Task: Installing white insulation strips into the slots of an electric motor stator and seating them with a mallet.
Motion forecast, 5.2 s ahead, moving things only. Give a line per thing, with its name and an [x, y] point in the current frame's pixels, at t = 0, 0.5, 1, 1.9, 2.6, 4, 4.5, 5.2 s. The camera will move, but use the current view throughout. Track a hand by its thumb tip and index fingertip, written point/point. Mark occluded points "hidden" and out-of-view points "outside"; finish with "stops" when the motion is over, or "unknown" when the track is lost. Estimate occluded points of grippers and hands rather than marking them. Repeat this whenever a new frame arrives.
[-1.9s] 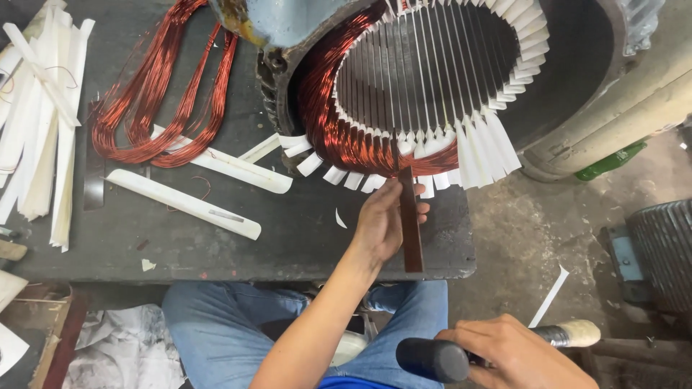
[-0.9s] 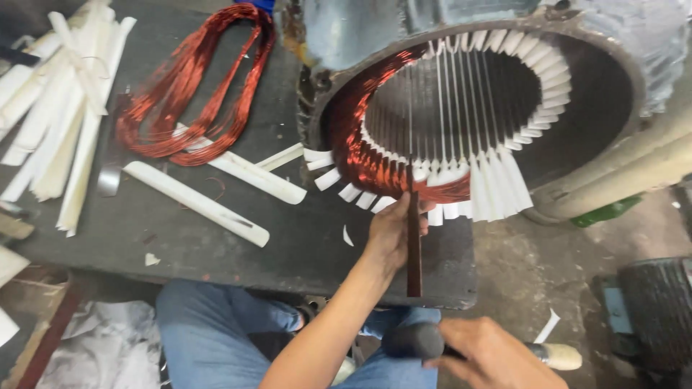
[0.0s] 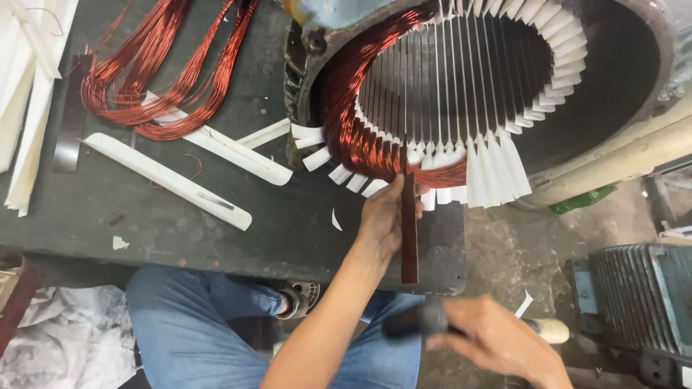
black rubber mallet: [465, 326] [472, 329] [474, 310] [462, 343] hidden [487, 186] [491, 193] [527, 353]
flat dark brown strip: [409, 227] [409, 226] [412, 224] [415, 221] [397, 359] [402, 183] [404, 184] [405, 234]
left hand: [403, 173]/[415, 183] [402, 173]/[413, 181] [405, 172]/[417, 177] [405, 170]/[420, 174] [377, 320]/[385, 328] [396, 176]/[409, 186] [397, 177]/[410, 186] [404, 200]/[414, 208]
right hand: [428, 347]/[438, 343] [431, 338]/[440, 339] [433, 323]/[438, 314] [429, 368]/[428, 349] unknown

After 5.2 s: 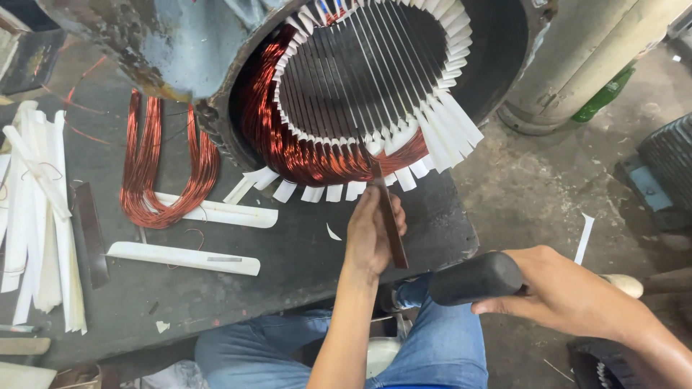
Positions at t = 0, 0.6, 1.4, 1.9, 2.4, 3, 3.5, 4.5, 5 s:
black rubber mallet: [530, 283] [505, 293] [486, 274] [494, 255] [492, 272] [499, 286] [493, 265] [498, 275] [500, 276]
flat dark brown strip: [388, 216] [379, 212] [381, 211] [382, 211] [380, 208] [380, 209] [381, 208] [375, 223] [380, 215]
left hand: [375, 186]/[386, 190] [367, 178]/[381, 162] [366, 176]/[380, 161] [364, 175]/[379, 160] [364, 171]/[383, 157] [365, 170]/[383, 159] [363, 167]/[381, 156] [352, 172]/[389, 183] [368, 166]/[395, 174]
right hand: [475, 314]/[470, 293] [453, 351]/[444, 321] [427, 313]/[432, 291] [426, 287]/[441, 270] [433, 313]/[448, 289] [457, 341]/[453, 319] [438, 306]/[440, 288] [458, 290]/[437, 266] [453, 303]/[431, 271]

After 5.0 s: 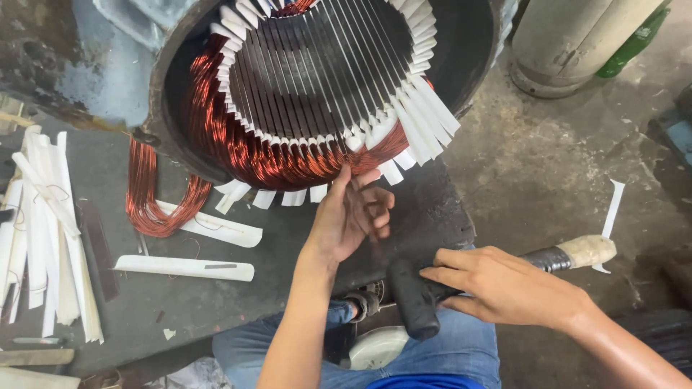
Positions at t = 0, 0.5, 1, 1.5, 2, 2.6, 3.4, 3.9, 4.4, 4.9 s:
black rubber mallet: [492, 274] [500, 278] [480, 295] [474, 247] [493, 259] [487, 280] [462, 241] [477, 260] [460, 268] [458, 246]
flat dark brown strip: [364, 216] [357, 207] [361, 203] [357, 198] [358, 194] [354, 196] stops
left hand: [345, 168]/[379, 170] [334, 154]/[370, 167] [335, 155]/[368, 167] [334, 153]/[368, 164] [333, 147]/[366, 160] [332, 146]/[363, 166] [336, 148]/[364, 181] [339, 143]/[363, 177] [329, 137]/[359, 178] [327, 135]/[357, 170]
right hand: [443, 305]/[419, 272] [444, 311]/[425, 280] [423, 344]/[422, 316] [413, 287]/[425, 272] [409, 290]/[427, 273] [418, 336]/[425, 308] [396, 271]/[408, 254] [400, 293]/[412, 272] [401, 309]/[422, 282] [393, 267]/[426, 251]

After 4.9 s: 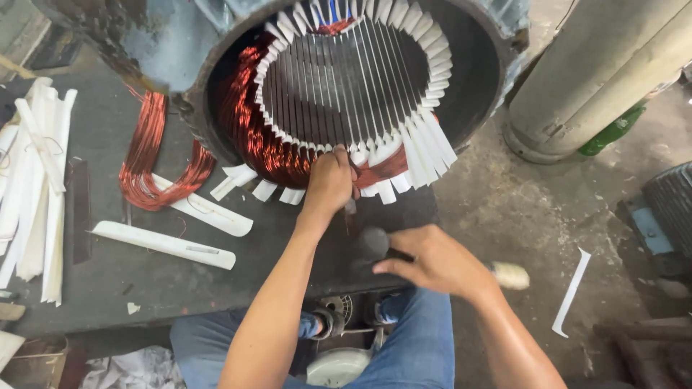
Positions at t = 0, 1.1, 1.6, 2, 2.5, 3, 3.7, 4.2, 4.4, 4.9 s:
black rubber mallet: [438, 263] [447, 251] [442, 271] [442, 273] [439, 243] [447, 265] [405, 247] [413, 242] [413, 239] [411, 232]
flat dark brown strip: [350, 197] [352, 192] [353, 191] [353, 190] [353, 191] [350, 193] [295, 248] [295, 248] [297, 245] [298, 240]
left hand: [338, 141]/[358, 178] [346, 147]/[363, 184] [346, 146]/[361, 180] [344, 144]/[359, 178] [349, 146]/[366, 183] [349, 153]/[358, 191] [309, 243]/[290, 238] [310, 245]/[290, 238] [312, 244]/[290, 238] [309, 239]/[291, 224]
right hand: [376, 271]/[408, 262] [380, 273]/[393, 260] [378, 302]/[388, 287] [383, 297]/[389, 283] [378, 258]/[386, 247] [381, 275]/[396, 267] [378, 259]/[367, 241] [386, 223]/[388, 225] [385, 222]/[387, 225] [388, 218]/[385, 222]

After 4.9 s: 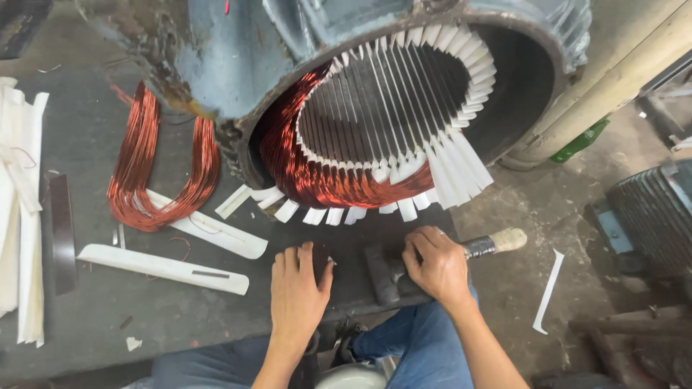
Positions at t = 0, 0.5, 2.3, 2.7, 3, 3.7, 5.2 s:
black rubber mallet: [441, 257] [436, 257] [412, 260] stops
flat dark brown strip: [319, 265] hidden hidden [286, 313] [286, 313] [251, 265] [250, 281]
white insulation strip: [163, 269] [163, 269] hidden [474, 333] [525, 322] [499, 328] [463, 237]
white insulation strip: [205, 225] [205, 225] [424, 296] [499, 327] [581, 289] [580, 277] [567, 238]
left hand: [328, 264]/[310, 248] [326, 262]/[320, 265] unknown
right hand: [413, 242]/[409, 246] [411, 240]/[412, 242] [486, 368]/[481, 375] [497, 375]/[470, 351] [529, 353]/[518, 342] [492, 358]/[479, 350] [446, 244]/[452, 232]

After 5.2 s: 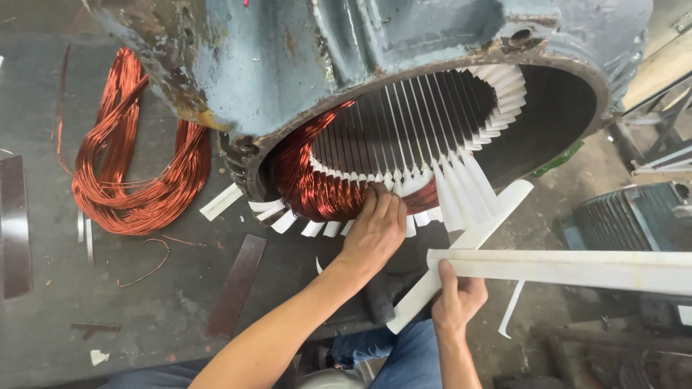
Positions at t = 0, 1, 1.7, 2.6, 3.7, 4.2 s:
white insulation strip: [462, 254] [465, 253] [460, 313] [453, 362] [436, 296] [427, 261]
white insulation strip: [568, 267] [562, 263] [574, 328] [456, 242] [451, 219] [447, 209]
left hand: [386, 211]/[389, 196] [392, 214]/[391, 197] [396, 226]/[399, 214] [415, 328]/[407, 319] [442, 299]/[434, 281] [444, 287]/[442, 279]
right hand: [447, 261]/[452, 249] [446, 263]/[452, 259] [442, 342]/[443, 330] [433, 372]/[432, 342] [444, 310]/[450, 298] [456, 298]/[458, 278]

